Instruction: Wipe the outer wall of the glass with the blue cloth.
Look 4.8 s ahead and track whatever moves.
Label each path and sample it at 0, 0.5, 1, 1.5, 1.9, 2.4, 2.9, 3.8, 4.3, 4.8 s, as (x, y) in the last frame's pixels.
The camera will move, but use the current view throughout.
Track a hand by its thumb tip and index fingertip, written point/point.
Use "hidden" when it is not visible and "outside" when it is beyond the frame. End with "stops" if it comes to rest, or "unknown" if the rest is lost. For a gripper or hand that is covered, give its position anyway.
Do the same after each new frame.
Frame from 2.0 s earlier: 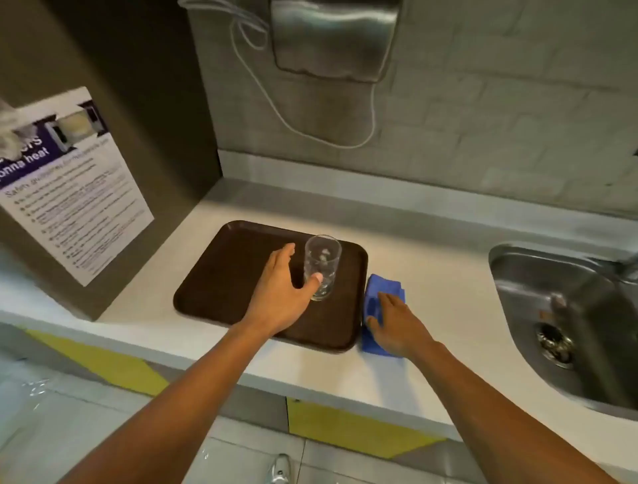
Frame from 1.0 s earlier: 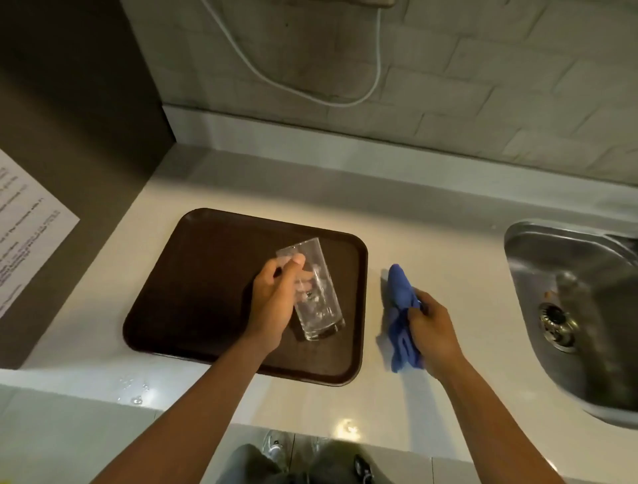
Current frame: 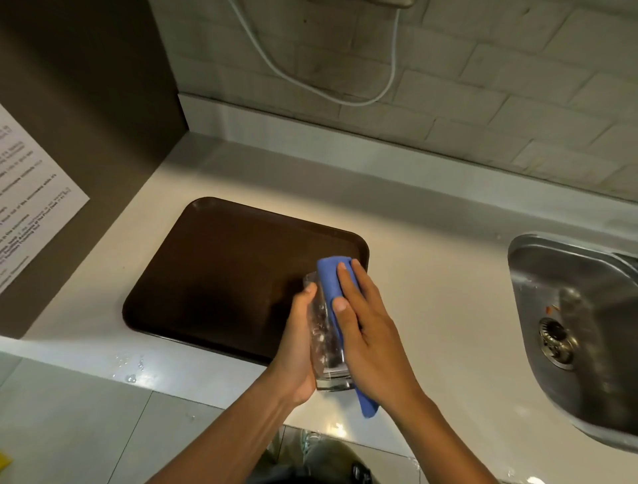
clear drinking glass: (325, 333) (320, 320) (309, 322) (302, 311) (294, 298) (288, 296) (300, 316) (292, 311) (294, 298) (302, 305)
blue cloth: (343, 324) (339, 305) (328, 322) (319, 292) (318, 299) (314, 325) (325, 316) (317, 333) (323, 324) (318, 321)
left hand: (317, 287)/(348, 292) (316, 279)/(350, 287) (295, 278)/(334, 283) (287, 268)/(321, 272) (283, 261)/(320, 273) (263, 261)/(309, 274) (280, 273)/(319, 278) (270, 269)/(317, 280) (267, 261)/(315, 273) unknown
right hand: (337, 302)/(337, 264) (330, 316)/(329, 277) (322, 301)/(319, 270) (310, 283)/(309, 252) (306, 294)/(305, 265) (310, 322)/(305, 293) (316, 286)/(311, 257) (310, 311)/(306, 285) (315, 306)/(312, 279) (315, 332)/(306, 308)

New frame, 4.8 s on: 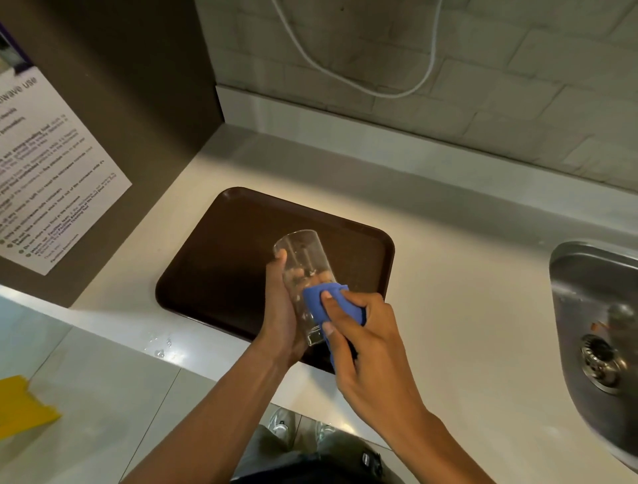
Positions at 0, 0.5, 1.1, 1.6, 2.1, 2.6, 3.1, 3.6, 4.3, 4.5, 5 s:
clear drinking glass: (321, 298) (329, 306) (324, 300) (322, 303) (317, 296) (320, 297) (311, 284) (310, 286) (316, 304) (313, 301) (311, 292)
blue cloth: (335, 314) (357, 312) (349, 312) (347, 298) (343, 318) (348, 305) (339, 339) (329, 319) (336, 294) (334, 316) (335, 322)
right hand: (332, 325)/(324, 300) (351, 276)/(351, 249) (349, 276)/(345, 255) (337, 273)/(337, 249) (340, 282)/(333, 261) (337, 273)/(336, 247) (336, 330)/(331, 302) (323, 313)/(320, 281) (325, 272)/(325, 241) (329, 283)/(329, 255) (334, 297)/(337, 272)

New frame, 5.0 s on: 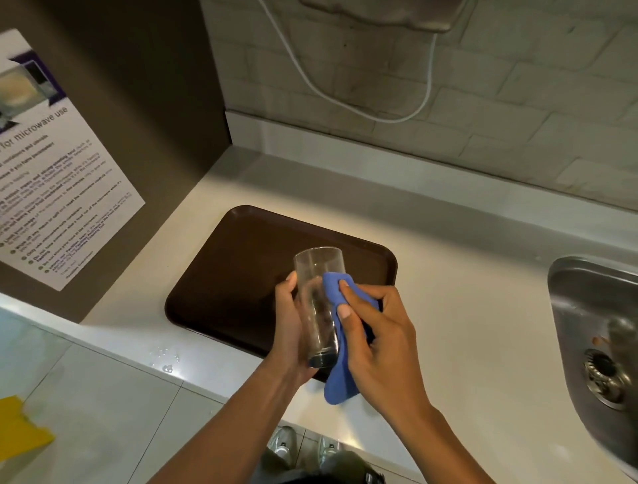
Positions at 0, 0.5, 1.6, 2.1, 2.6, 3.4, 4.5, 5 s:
clear drinking glass: (319, 306) (321, 309) (318, 313) (329, 325) (309, 298) (328, 325) (308, 304) (314, 309)
blue cloth: (344, 334) (335, 330) (341, 344) (355, 326) (337, 351) (355, 334) (335, 348) (330, 342)
left hand: (296, 276)/(341, 289) (315, 269)/(341, 287) (296, 267)/(342, 287) (307, 277)/(349, 290) (282, 262)/(324, 280) (309, 277)/(350, 293) (279, 273)/(328, 286) (311, 263)/(331, 285)
right hand: (343, 310)/(345, 286) (332, 323)/(330, 300) (335, 319)/(335, 289) (348, 281)/(348, 260) (329, 338)/(326, 309) (346, 286)/(344, 268) (330, 339)/(331, 310) (323, 329)/(324, 311)

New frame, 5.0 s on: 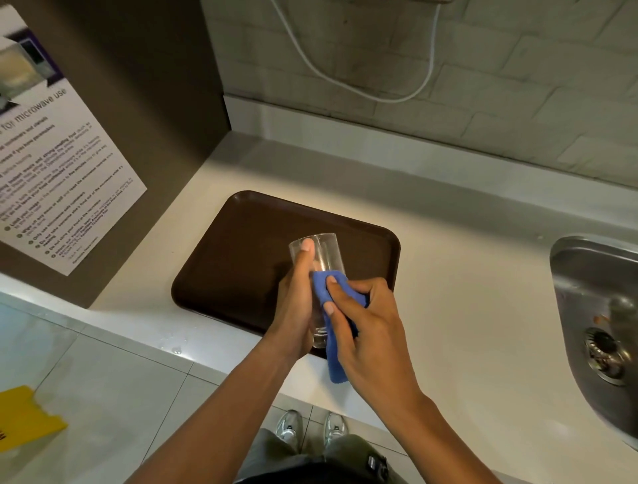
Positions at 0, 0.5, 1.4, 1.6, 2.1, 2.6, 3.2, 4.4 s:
clear drinking glass: (319, 287) (324, 302) (320, 294) (333, 301) (318, 282) (323, 290) (338, 309) (326, 311)
blue cloth: (337, 317) (342, 325) (346, 321) (361, 314) (345, 331) (344, 320) (361, 308) (351, 341)
left hand: (315, 242)/(336, 265) (309, 254)/(355, 277) (302, 248)/(352, 269) (312, 250)/(359, 267) (292, 236)/(341, 261) (297, 244)/(348, 271) (322, 259)/(363, 270) (305, 256)/(350, 282)
right hand: (329, 304)/(329, 289) (338, 301)/(336, 274) (334, 285)/(333, 259) (355, 266)/(351, 248) (339, 299)/(336, 274) (346, 293)/(343, 270) (349, 259)/(347, 240) (350, 304)/(347, 284)

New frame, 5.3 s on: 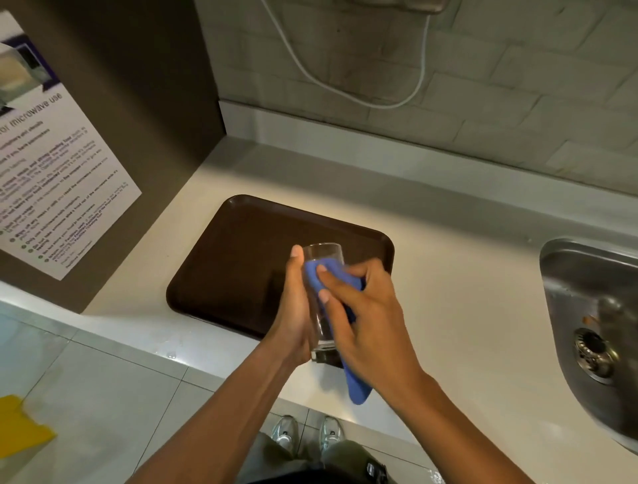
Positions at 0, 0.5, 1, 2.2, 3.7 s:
clear drinking glass: (321, 302) (314, 294) (316, 294) (325, 294) (314, 291)
blue cloth: (340, 314) (343, 328) (338, 325) (344, 322) (342, 334)
left hand: (311, 251)/(354, 273) (284, 243)/(333, 268) (289, 247)/(337, 274) (294, 258)/(334, 276) (279, 248)/(341, 268)
right hand: (324, 294)/(325, 263) (339, 289)/(333, 273) (331, 306)/(326, 281) (337, 310)/(339, 298) (341, 295)/(331, 274)

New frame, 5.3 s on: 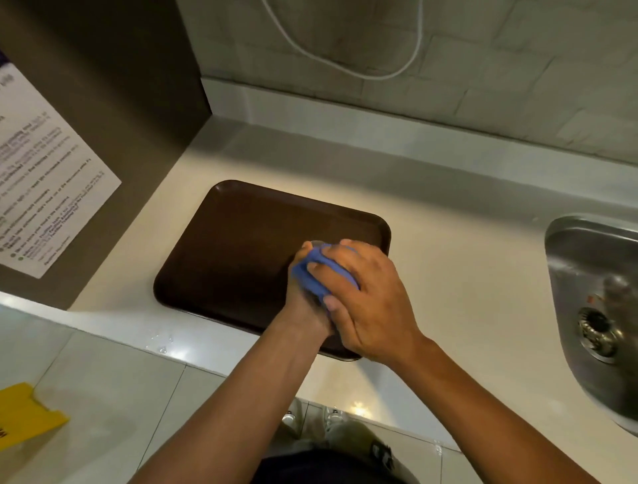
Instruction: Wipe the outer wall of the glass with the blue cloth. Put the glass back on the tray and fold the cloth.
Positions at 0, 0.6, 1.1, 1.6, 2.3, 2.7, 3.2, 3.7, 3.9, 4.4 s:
clear drinking glass: hidden (313, 264) (314, 277) (316, 292) (336, 279) (314, 254) (331, 253) (348, 251) stops
blue cloth: (323, 272) (337, 277) (332, 306) (349, 314) (381, 262) (453, 233) (470, 267) (447, 303) (430, 289) (431, 381)
right hand: (322, 288)/(311, 256) (314, 285)/(319, 237) (329, 286)/(318, 249) (310, 282)/(320, 231) (386, 216)/(359, 221) (476, 180)/(456, 180) (491, 217)/(465, 214) (462, 255)/(451, 232) (460, 276)/(454, 257) (465, 331)/(461, 326)

